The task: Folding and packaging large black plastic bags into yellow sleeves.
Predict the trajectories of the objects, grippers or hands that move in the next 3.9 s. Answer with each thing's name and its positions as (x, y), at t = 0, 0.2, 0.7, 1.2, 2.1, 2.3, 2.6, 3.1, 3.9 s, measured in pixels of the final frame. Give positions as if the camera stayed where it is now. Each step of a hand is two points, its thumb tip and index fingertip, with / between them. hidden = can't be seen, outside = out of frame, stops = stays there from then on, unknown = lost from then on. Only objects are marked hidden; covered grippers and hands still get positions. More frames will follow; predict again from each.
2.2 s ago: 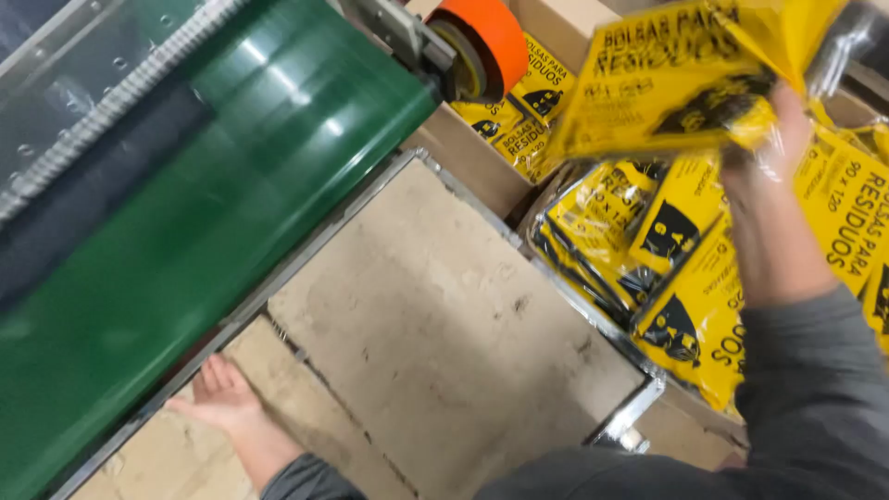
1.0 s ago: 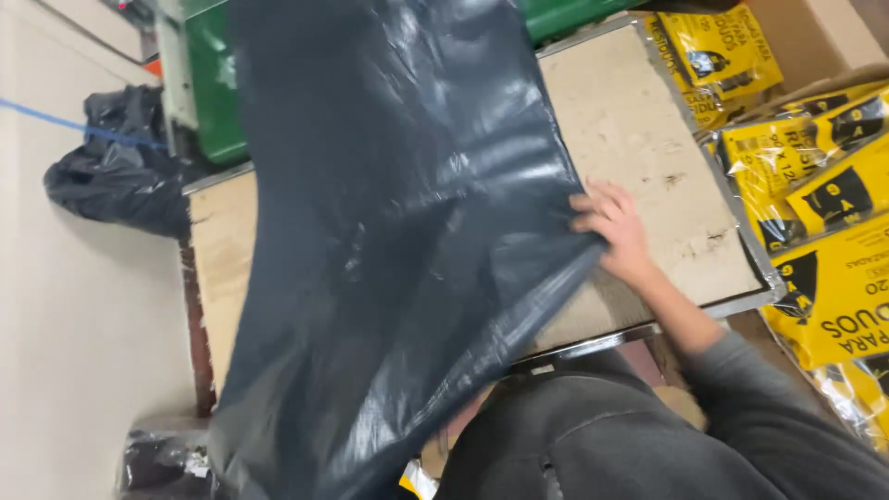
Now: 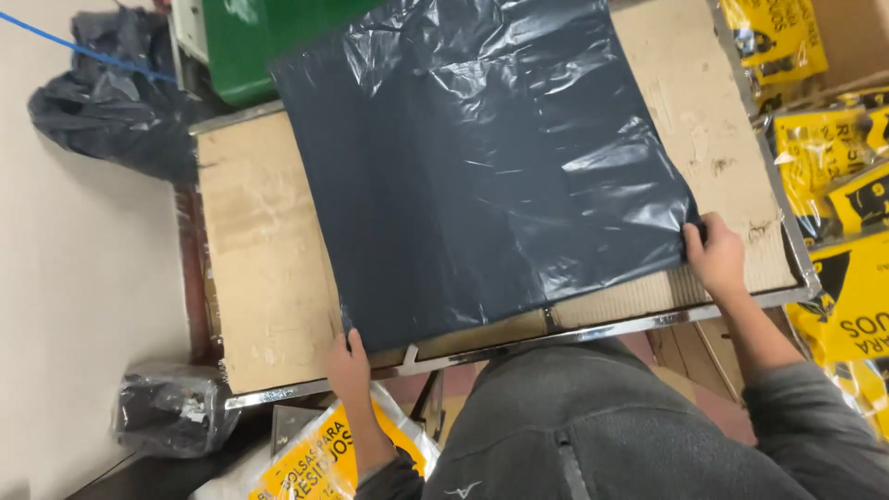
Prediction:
stack of black plastic bags: (486, 167) (496, 183) (489, 152) (502, 153) (485, 164) (498, 188) (499, 208) (512, 231) (550, 214)
left hand: (356, 334)/(349, 343) (386, 329)/(370, 332) (418, 179)/(390, 152) (365, 107)/(407, 115) (304, 158)/(299, 152) (353, 293)/(351, 281) (415, 304)/(411, 283) (434, 257)/(395, 236) (458, 324)/(455, 318)
right hand: (684, 230)/(695, 231) (675, 260)/(693, 241) (568, 95)/(587, 56) (613, 38)/(618, 17) (654, 49)/(655, 41) (689, 183)/(689, 174) (620, 239)/(623, 226) (567, 215)/(592, 170) (507, 316)/(488, 277)

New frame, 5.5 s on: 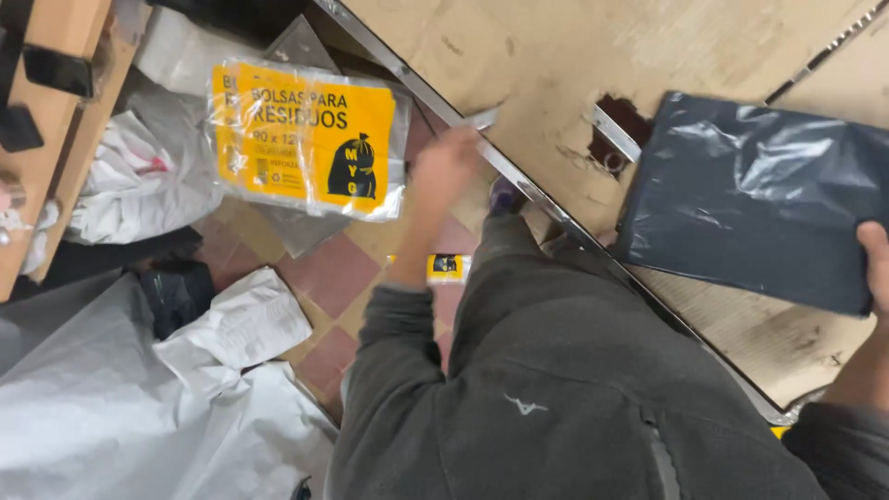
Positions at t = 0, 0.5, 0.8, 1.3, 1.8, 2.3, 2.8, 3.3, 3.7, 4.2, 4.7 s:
stack of black plastic bags: (764, 201) (771, 256) (775, 288) (782, 342) (775, 360) (775, 350) (782, 319) (828, 296) (782, 244) (783, 283) hidden
yellow printed sleeve: (313, 139) (316, 127) (310, 111) outside (781, 77) (761, 74) (764, 55) (791, 54) (845, 18) (830, 158) (885, 213)
left hand: (479, 153)/(480, 140) (383, 147)/(376, 143) (325, 126)/(322, 117) (842, 153)/(844, 149) (808, 217)/(809, 211) (799, 210)/(815, 195) (789, 171)/(801, 165) (761, 167)/(799, 138) (757, 126)/(788, 99) (687, 237)/(736, 230) (833, 354)/(871, 361)

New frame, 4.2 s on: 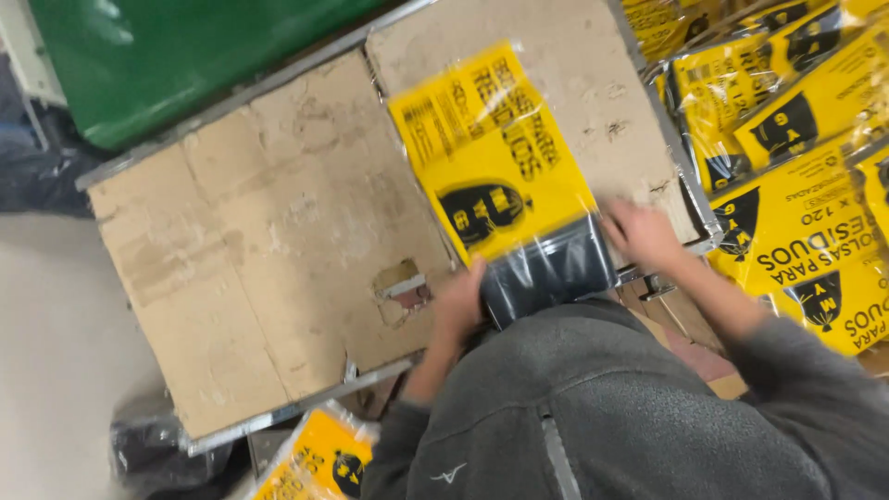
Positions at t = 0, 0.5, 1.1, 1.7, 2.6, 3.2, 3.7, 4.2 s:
yellow printed sleeve: (493, 156) (556, 135) (869, 37) hidden hidden hidden hidden hidden
stack of black plastic bags: hidden hidden hidden outside (340, 218) (376, 181) (384, 183) (396, 177)
left hand: (474, 293)/(479, 265) (577, 266)/(590, 245) (306, 103)/(319, 111) (260, 86)/(287, 78) (192, 327)/(205, 306) (234, 294)/(220, 308) (296, 365)/(295, 374) (397, 178)/(369, 144)
right hand: (601, 223)/(600, 211) (619, 210)/(579, 223) outside outside (526, 238)/(520, 229) (538, 127)/(550, 140) (611, 234)/(625, 241) (453, 91)/(447, 46)

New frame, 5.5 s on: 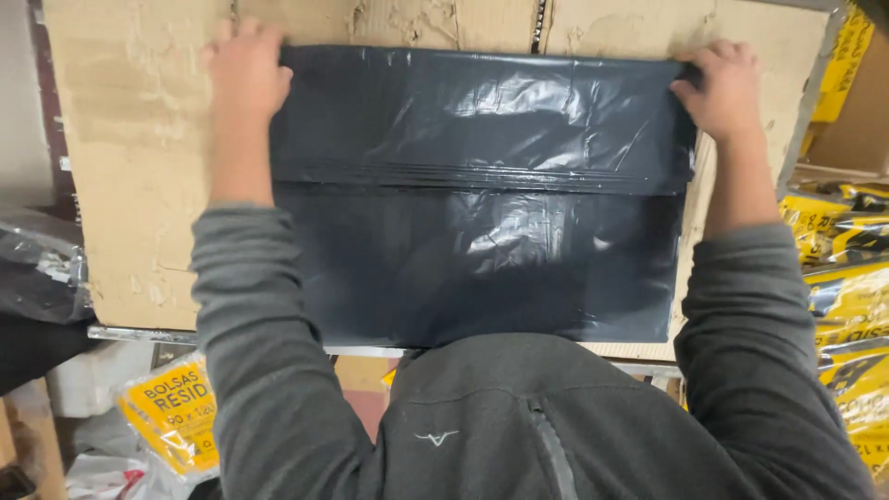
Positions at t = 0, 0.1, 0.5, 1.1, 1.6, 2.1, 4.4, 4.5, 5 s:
stack of black plastic bags: (479, 194) (479, 192) (465, 207) (476, 226) (491, 235) (525, 242) (609, 223) (605, 241) (749, 383)
yellow printed sleeve: (187, 410) (187, 410) (187, 410) (187, 410) (187, 410) (187, 410) (188, 382) (162, 391) (613, 182)
left hand: (279, 67)/(264, 26) (267, 63)/(267, 39) (287, 255)/(287, 246) (409, 252)/(376, 209) (382, 267)/(342, 214) (439, 365)/(431, 343) (139, 391)/(134, 381) (153, 350)/(145, 342) (600, 244)/(610, 226)
right hand: (696, 88)/(694, 65) (688, 82)/(695, 62) (683, 266)/(683, 260) (563, 247)/(610, 201) (596, 228)/(659, 196) (459, 334)/(458, 306) (682, 231)/(690, 236) (676, 262)/(681, 271) (780, 405)/(779, 392)

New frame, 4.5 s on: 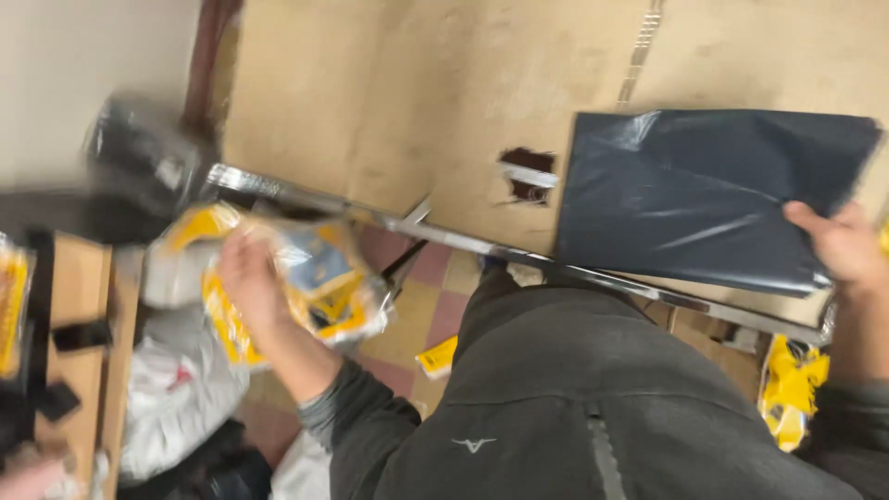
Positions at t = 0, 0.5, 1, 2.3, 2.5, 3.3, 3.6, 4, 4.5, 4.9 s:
stack of black plastic bags: (708, 199) (843, 333) (785, 317) (686, 228) (695, 266) hidden hidden hidden hidden hidden
yellow printed sleeve: (271, 264) (634, 76) (659, 84) (662, 32) (685, 119) (699, 175) (753, 235) outside outside outside
left hand: (264, 234)/(259, 225) (711, 188)/(724, 168) (720, 191)/(718, 186) (597, 163)/(613, 119) (610, 235)/(642, 202) (769, 332)/(798, 332) (766, 237)/(780, 231) (684, 47)/(684, 54) outside outside
right hand: (794, 217)/(797, 231) outside (865, 360)/(855, 347) (798, 146)/(794, 151) (801, 256)/(796, 256) (780, 257)/(744, 242) outside outside unknown

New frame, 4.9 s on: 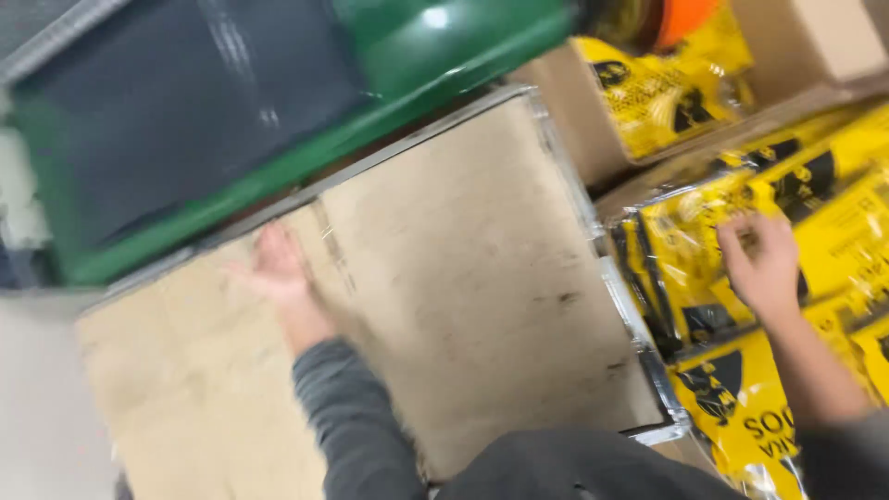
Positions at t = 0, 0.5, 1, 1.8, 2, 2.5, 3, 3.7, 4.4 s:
stack of black plastic bags: (195, 104) (208, 311) outside (284, 393) (295, 411) (298, 400) (337, 339) (323, 398) (312, 367)
left hand: (219, 273)/(261, 230) (202, 453)/(215, 419) outside outside outside (330, 416)/(306, 382) (242, 324)/(243, 311) (151, 390)/(179, 380) (133, 381)/(126, 375)
right hand: (720, 232)/(726, 224) (446, 390)/(449, 360) outside (503, 419)/(518, 427) (522, 458)/(538, 466) (341, 432)/(321, 402) (385, 179)/(398, 173) (439, 286)/(423, 283) (383, 249)/(383, 245)

